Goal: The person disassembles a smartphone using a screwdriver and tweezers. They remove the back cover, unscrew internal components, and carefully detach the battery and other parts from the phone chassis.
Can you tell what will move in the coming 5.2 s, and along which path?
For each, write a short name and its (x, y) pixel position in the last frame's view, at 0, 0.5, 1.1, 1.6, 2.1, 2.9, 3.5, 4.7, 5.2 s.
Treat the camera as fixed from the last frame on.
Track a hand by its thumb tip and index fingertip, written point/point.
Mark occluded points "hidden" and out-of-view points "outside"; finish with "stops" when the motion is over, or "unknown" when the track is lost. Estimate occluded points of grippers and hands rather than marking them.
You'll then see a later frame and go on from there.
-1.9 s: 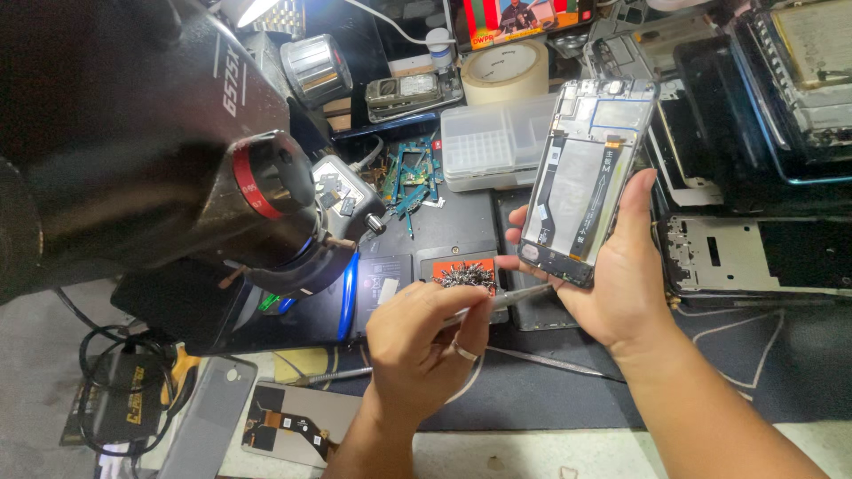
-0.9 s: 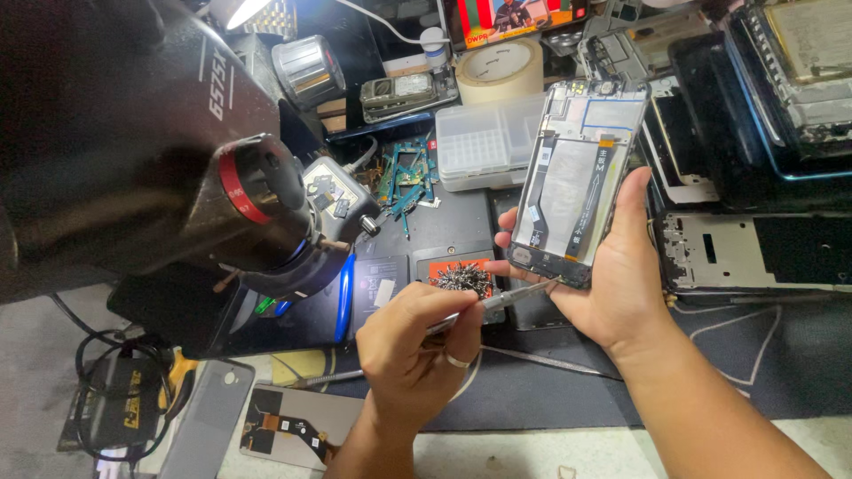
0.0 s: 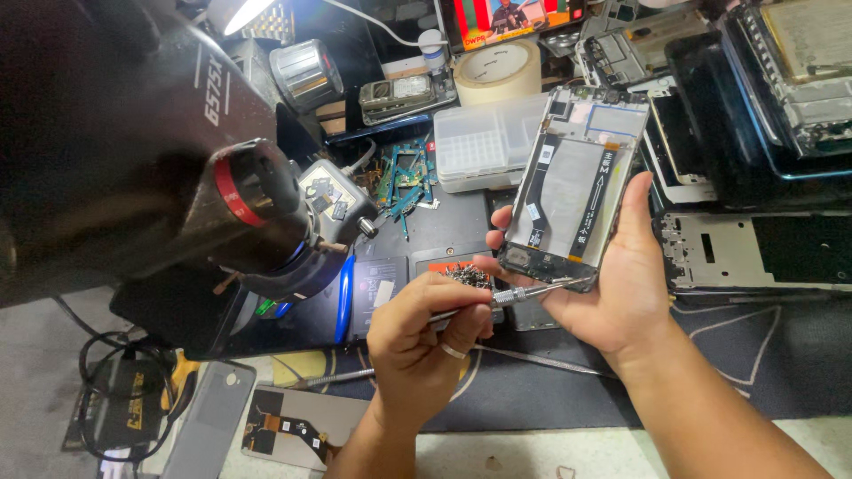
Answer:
smartphone chassis: (574, 189) (573, 187) (593, 181) (586, 184) (581, 191) (579, 188) (578, 181) (593, 174) (660, 149)
silver screwdriver with red cap: (501, 299) (510, 303) (481, 295) (479, 297) (477, 293) (456, 289) (472, 298) (526, 395) (531, 398)
small black speaker cover: (547, 267) (545, 268) (557, 258) (554, 257) (558, 258) (557, 259) (556, 259) (563, 248) (613, 221)
left hand: (484, 312)/(482, 297) (491, 309)/(492, 300) (481, 307)/(480, 297) (481, 312)/(476, 297) (473, 306)/(468, 296) (457, 303)/(451, 292) (476, 313)/(468, 301) (503, 395)/(502, 388) (513, 369)/(509, 367)
right hand: (655, 172)/(530, 181) (655, 174)/(526, 183) (669, 169)/(553, 171) (658, 170)/(547, 173) (657, 170)/(546, 177) (653, 169)/(539, 180) (656, 164)/(536, 177) (670, 157)/(546, 164) (780, 136)/(616, 148)

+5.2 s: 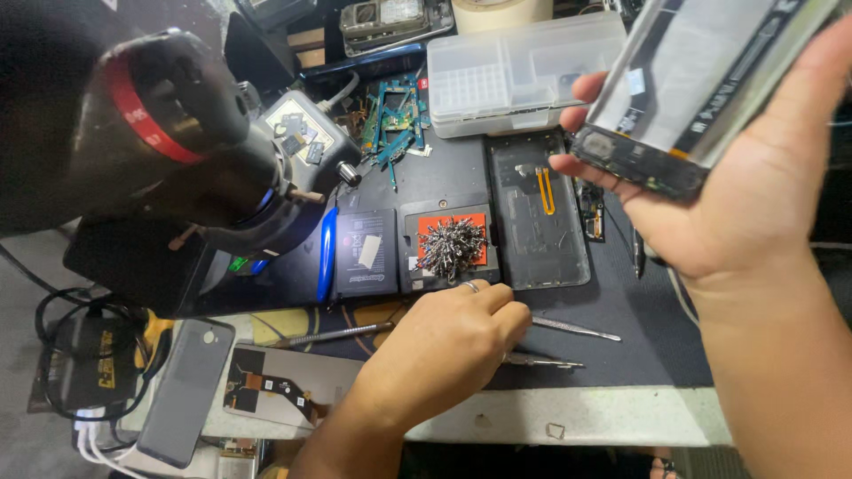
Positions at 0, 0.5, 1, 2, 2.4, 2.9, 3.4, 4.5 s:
smartphone chassis: (712, 67) (657, 65) (730, 46) (646, 78) (622, 113) (667, 92) (697, 99) (707, 100)
thin metal pry tool: (552, 323) (569, 331) (550, 311) (444, 309) (462, 312) (595, 306) (677, 273) (663, 315)
small black speaker cover: (639, 164) (595, 190) (651, 162) (592, 199) (570, 211) (585, 187) (599, 192) (601, 195)
left hand: (509, 335)/(504, 333) (536, 350)/(526, 344) (540, 315)/(538, 301) (449, 247)/(430, 257) (544, 264)/(527, 234) (621, 234)/(619, 222) (645, 290)/(651, 268) (655, 309)/(632, 304)
right hand: outside/(654, 65) (790, 34)/(574, 82) outside/(662, 71) (781, 42)/(566, 92) (731, 90)/(565, 105) (785, 93)/(597, 88) (815, 107)/(617, 92) (826, 106)/(631, 97)

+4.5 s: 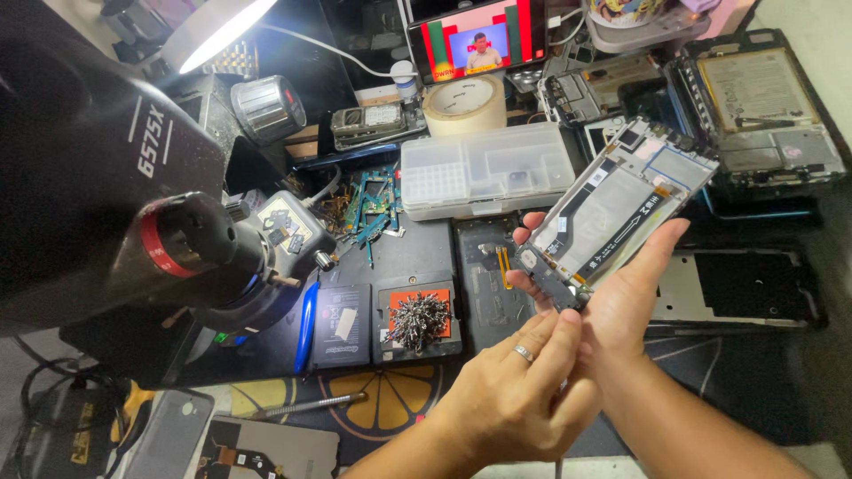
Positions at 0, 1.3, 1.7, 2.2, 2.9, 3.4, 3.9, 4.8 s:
smartphone chassis: (614, 213) (647, 175) (653, 168) (739, 128) (562, 202) (555, 207) (548, 210) (537, 221)
thin metal pry tool: (564, 389) (453, 407) (544, 375) (596, 359) (414, 347) (455, 361) (452, 366) (450, 356)
small black speaker cover: (547, 279) (534, 258) (526, 258) (552, 258) hidden hidden hidden hidden
left hand: (584, 381)/(564, 376) (520, 346)/(509, 301) (528, 307)/(533, 295) (570, 326)/(554, 333) (502, 329)/(479, 301) (505, 314)/(502, 308) (500, 329)/(506, 325) (518, 333)/(513, 327)
right hand: (692, 224)/(561, 206) (543, 252)/(568, 193) (540, 261)/(559, 194) outside/(672, 147) (632, 180)/(517, 199) (626, 183)/(515, 204) (618, 181)/(511, 204) (592, 184)/(509, 208)

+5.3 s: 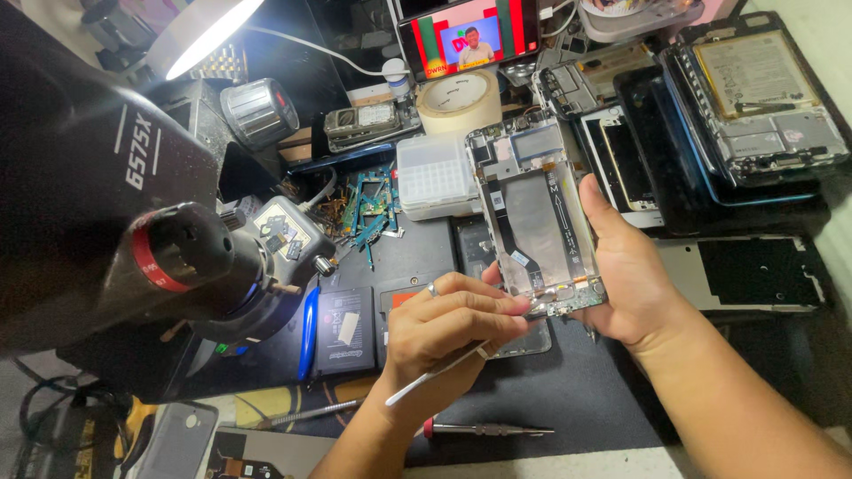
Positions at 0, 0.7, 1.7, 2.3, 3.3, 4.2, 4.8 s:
smartphone chassis: (535, 217) (536, 215) (505, 237) (548, 199) (566, 197) (468, 244) (387, 252)
thin metal pry tool: (455, 361) (449, 345) (379, 409) (471, 407) (496, 373) (444, 274) hidden
black phone display panel: hidden hidden hidden hidden hidden (521, 216) (546, 200)
left hand: (526, 334)/(517, 323) (522, 320)/(511, 305) (410, 313)/(408, 289) (465, 315)/(464, 304) (545, 340)/(478, 273) (531, 346)/(473, 244) (505, 330)/(423, 241)
right hand: (590, 176)/(504, 208) (596, 175)/(503, 210) (560, 210)/(485, 248) (615, 166)/(509, 206) (638, 190)/(517, 193) (526, 275)/(514, 234) (534, 314)/(507, 222)

